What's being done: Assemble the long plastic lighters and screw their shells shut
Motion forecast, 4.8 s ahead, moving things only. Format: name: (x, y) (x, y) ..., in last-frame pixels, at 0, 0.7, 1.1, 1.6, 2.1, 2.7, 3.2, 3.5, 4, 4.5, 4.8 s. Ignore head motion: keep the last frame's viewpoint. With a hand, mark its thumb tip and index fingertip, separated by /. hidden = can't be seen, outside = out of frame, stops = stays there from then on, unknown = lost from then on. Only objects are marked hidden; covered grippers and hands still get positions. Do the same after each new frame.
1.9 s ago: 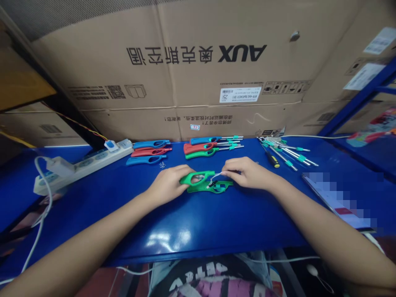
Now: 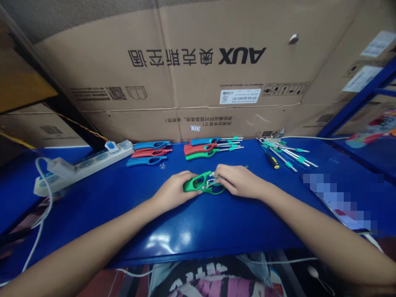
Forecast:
green lighter shell: (200, 183) (205, 184) (202, 186) (148, 158) (151, 152) stops
green lighter shell: (200, 155) (200, 155) (200, 155) (200, 155) (211, 178) (209, 185) (208, 189) (206, 187) (205, 179) (202, 175) (196, 174)
metal nozzle tube with wired igniter: (219, 177) (284, 149) hidden hidden hidden hidden hidden hidden hidden hidden hidden
left hand: (201, 192)/(201, 181) (198, 190)/(208, 176) (196, 193)/(206, 182) (144, 165)/(149, 155) (148, 156)/(154, 146) (207, 197)/(212, 182) (207, 196)/(210, 185) (206, 193)/(207, 185) (199, 180)/(202, 174) (196, 175)/(198, 168) (193, 170)/(189, 164)
right hand: (217, 180)/(217, 181) (269, 144)/(277, 139) (240, 148)/(236, 140) (222, 163)/(220, 152) (239, 172)/(234, 172) (218, 192)/(221, 183) (212, 196)/(217, 186) (219, 194)/(221, 182) (219, 180)/(220, 177) (220, 175)/(220, 178) (222, 173)/(219, 176)

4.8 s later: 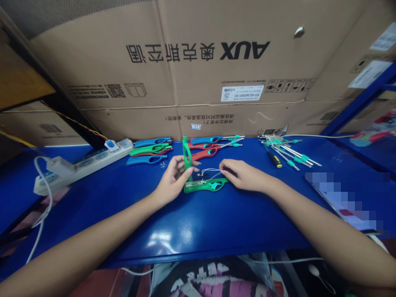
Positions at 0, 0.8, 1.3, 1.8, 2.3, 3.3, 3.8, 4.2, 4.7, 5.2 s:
green lighter shell: (197, 173) (203, 183) (199, 178) (198, 177) (199, 180) (208, 180) (203, 189) (199, 187) (199, 188) (152, 158)
red lighter shell: (204, 153) (204, 153) (204, 153) (204, 153) (204, 153) (204, 153) (204, 153) (203, 162) (204, 165) (205, 169)
metal nozzle tube with wired igniter: (220, 171) (221, 170) (225, 165) (214, 179) (219, 186) (285, 146) hidden hidden hidden hidden
left hand: (193, 169)/(190, 163) (201, 186)/(199, 183) (192, 175)/(187, 177) (213, 182)/(208, 180) (203, 188)/(203, 178) (201, 188)/(210, 172) (189, 191)/(206, 181) (193, 191)/(200, 183) (193, 193)/(202, 182) (153, 163)/(155, 158)
right hand: (223, 173)/(221, 175) (220, 170)/(219, 173) (228, 160)/(229, 165) (209, 187)/(211, 179) (221, 190)/(220, 188) (275, 144)/(281, 138) (224, 159)/(219, 147) (227, 158)/(224, 158) (231, 165)/(229, 165) (215, 178)/(213, 167)

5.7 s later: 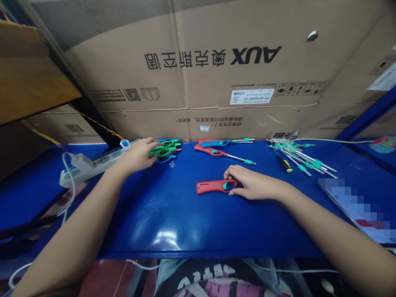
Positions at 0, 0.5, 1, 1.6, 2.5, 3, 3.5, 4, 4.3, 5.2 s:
red lighter shell: (215, 187) (214, 186) (209, 175) (204, 179) (208, 184) (203, 179) (204, 189) (203, 178) (204, 186) (199, 172)
metal nozzle tube with wired igniter: hidden hidden (232, 179) (231, 175) (230, 179) (233, 175) (233, 171) (223, 180) (225, 179) (221, 178)
left hand: (161, 157)/(167, 148) (212, 191)/(216, 183) (206, 175)/(207, 170) (207, 183)/(202, 179) (201, 185)/(200, 185) (200, 183)/(197, 182) (204, 200)/(197, 199) (206, 182)/(204, 177) (209, 199)/(201, 191) (214, 179)/(210, 174)
right hand: (229, 194)/(228, 183) (226, 192)/(228, 183) (229, 184)/(234, 179) (230, 179)/(232, 180) (231, 177)/(234, 185) (235, 175)/(240, 182) (236, 168)/(238, 176) (229, 183)/(217, 177) (225, 187)/(222, 180) (217, 186)/(220, 183)

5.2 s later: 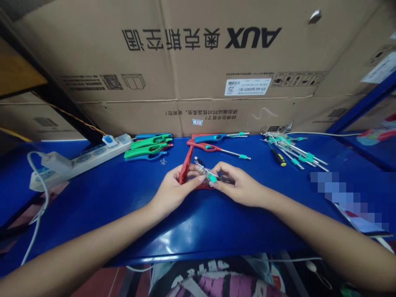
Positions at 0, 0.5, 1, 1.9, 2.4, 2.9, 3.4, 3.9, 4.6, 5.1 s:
red lighter shell: (191, 172) (205, 178) (208, 181) (152, 180) (139, 163) (138, 163) (130, 165) stops
red lighter shell: (204, 146) (204, 146) (204, 146) (214, 173) (216, 175) (217, 174) (208, 187) (209, 186) (212, 185) (201, 174)
metal nozzle tube with wired igniter: (215, 177) (252, 136) (290, 142) hidden hidden hidden hidden hidden hidden hidden
left hand: (208, 177)/(203, 171) (209, 195)/(204, 161) (205, 189)/(213, 174) (136, 185)/(152, 179) (133, 167)/(140, 163) (131, 166)/(141, 160) (209, 196)/(210, 181) (208, 191)/(210, 181) (211, 192)/(215, 182) (198, 174)/(196, 163)
right hand: (211, 185)/(214, 181) (249, 141)/(251, 137) (282, 140)/(283, 134) (232, 176)/(231, 165) (229, 183)/(230, 172) (227, 186)/(229, 173) (217, 195)/(217, 181) (217, 197)/(221, 181) (222, 189)/(224, 182) (225, 175)/(227, 178)

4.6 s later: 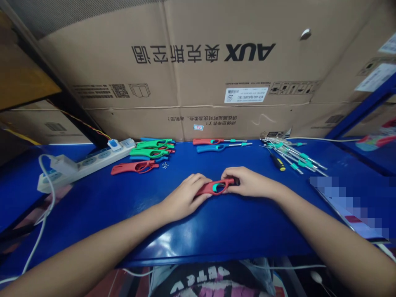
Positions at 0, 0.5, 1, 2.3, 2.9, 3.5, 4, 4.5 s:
red lighter shell: (212, 188) (201, 177) (203, 184) (204, 183) (209, 190) (217, 189) (209, 193) (136, 166)
blue lighter shell: (210, 148) (210, 148) (210, 148) (210, 148) (210, 148) (210, 148) (210, 148) (205, 183)
metal nozzle tube with wired igniter: hidden (224, 178) (223, 179) (219, 170) (225, 170) (287, 144) hidden hidden
left hand: (211, 195)/(215, 186) (199, 177)/(196, 166) (202, 187)/(198, 187) (211, 188)/(211, 177) (207, 195)/(214, 184) (206, 192)/(221, 175) (202, 201)/(216, 185) (135, 172)/(142, 161)
right hand: (221, 192)/(224, 186) (224, 178)/(226, 182) (224, 180)/(223, 182) (220, 172)/(215, 171) (224, 170)/(222, 169) (281, 143)/(280, 136) (220, 155)/(214, 148) (219, 186)/(218, 178)

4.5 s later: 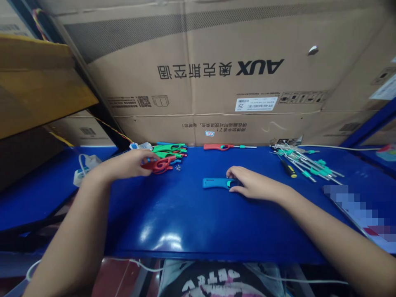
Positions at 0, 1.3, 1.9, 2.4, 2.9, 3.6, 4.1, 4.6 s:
red lighter shell: (156, 166) (170, 143) stops
blue lighter shell: (219, 183) (226, 194) (227, 194) (223, 186) (220, 177) (217, 189) (210, 176) (206, 179)
metal nozzle tube with wired igniter: hidden hidden hidden (260, 203) (237, 183) (233, 181) (244, 163) (228, 184)
left hand: (155, 171)/(160, 163) (223, 201)/(226, 193) (224, 202)/(227, 194) (222, 194)/(223, 186) (218, 184)/(217, 179) (216, 189)/(216, 189) (206, 170)/(203, 167) (224, 182)/(220, 180)
right hand: (230, 189)/(228, 181) (231, 204)/(233, 193) (231, 204)/(236, 195) (234, 193)/(239, 188) (236, 186)/(238, 187) (234, 180)/(232, 185) (244, 162)/(246, 169) (222, 190)/(219, 181)

